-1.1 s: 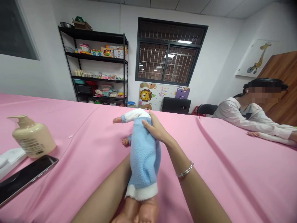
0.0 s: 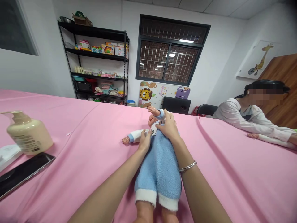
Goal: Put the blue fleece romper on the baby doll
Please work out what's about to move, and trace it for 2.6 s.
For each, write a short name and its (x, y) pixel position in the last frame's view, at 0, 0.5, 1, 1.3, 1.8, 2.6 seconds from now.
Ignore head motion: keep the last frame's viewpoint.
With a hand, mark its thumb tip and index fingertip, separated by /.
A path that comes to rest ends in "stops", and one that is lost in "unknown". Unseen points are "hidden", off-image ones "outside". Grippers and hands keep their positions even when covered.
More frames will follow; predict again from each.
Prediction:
baby doll: (157, 141) (149, 137) stops
blue fleece romper: (159, 166) (150, 159) (149, 156) (147, 155) (148, 154) (153, 149)
left hand: (151, 130)/(147, 129) (132, 125)/(134, 128) (139, 126)/(137, 133) (133, 123)/(130, 129) (135, 124)/(134, 131) (135, 133)/(136, 132)
right hand: (157, 124)/(164, 109) (153, 129)/(161, 118) (168, 127)/(171, 128) (172, 128)/(171, 131) (164, 131)/(163, 135) (166, 135)/(170, 137)

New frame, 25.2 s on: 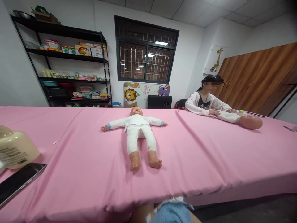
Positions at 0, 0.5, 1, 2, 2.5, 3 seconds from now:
baby doll: (138, 126) (138, 126) (138, 126) (134, 121) (136, 123) (136, 123)
blue fleece romper: hidden (137, 177) (137, 171) (141, 144) (140, 151) (143, 146)

